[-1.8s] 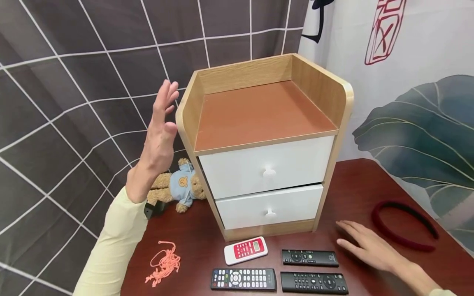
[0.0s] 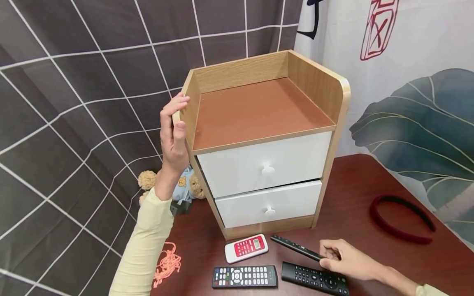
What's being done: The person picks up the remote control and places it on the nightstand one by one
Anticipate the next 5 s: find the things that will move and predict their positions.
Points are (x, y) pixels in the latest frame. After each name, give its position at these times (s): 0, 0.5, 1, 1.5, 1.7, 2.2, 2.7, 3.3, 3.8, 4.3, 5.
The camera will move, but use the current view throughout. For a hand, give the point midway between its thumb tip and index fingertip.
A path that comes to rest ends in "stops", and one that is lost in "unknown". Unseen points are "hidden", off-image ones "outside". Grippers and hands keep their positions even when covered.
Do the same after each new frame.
small black remote control: (299, 249) (278, 230) (252, 135) (224, 114) (214, 118) (208, 122) stops
right hand: (329, 265) (315, 245) (291, 155) (244, 123) (224, 118) (221, 128) (237, 164) (257, 221) (266, 248) (263, 245) (267, 254)

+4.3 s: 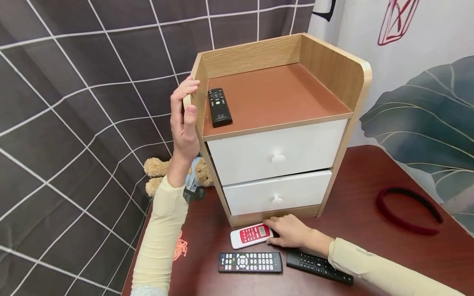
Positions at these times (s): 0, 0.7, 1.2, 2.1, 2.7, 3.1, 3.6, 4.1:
white and red remote control: (251, 235) (253, 237) (247, 238) (253, 175) (251, 86) (248, 97) (243, 103) (245, 103)
right hand: (269, 233) (273, 242) (274, 244) (285, 182) (284, 100) (270, 112) (261, 113) (263, 133)

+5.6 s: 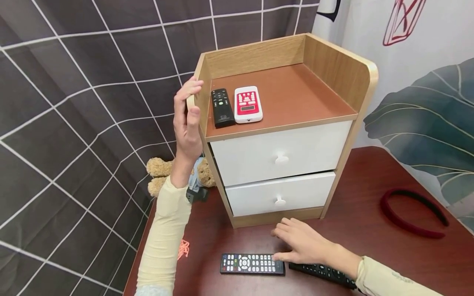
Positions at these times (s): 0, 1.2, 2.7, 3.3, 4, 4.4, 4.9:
black remote control with white buttons: (252, 264) (251, 266) (258, 183) (278, 78) (275, 93) stops
right hand: (275, 250) (275, 279) (299, 207) (301, 102) (295, 109) (295, 109) (320, 131)

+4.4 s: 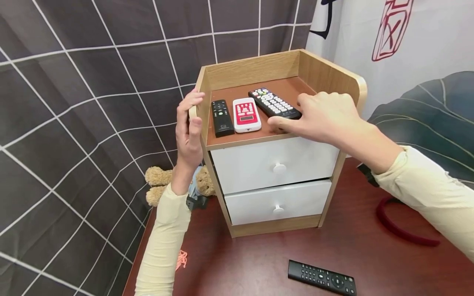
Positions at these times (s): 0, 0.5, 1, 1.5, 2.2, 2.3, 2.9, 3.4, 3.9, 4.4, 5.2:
long black remote control: (321, 278) (321, 278) (321, 278) (321, 278) (322, 275) (320, 276) (310, 269) (313, 221) (311, 103) (316, 88) (315, 101)
right hand: (291, 119) (315, 140) (328, 214) (342, 271) (341, 292) (340, 292) (336, 281) (333, 235) (339, 129) (329, 97) (322, 76)

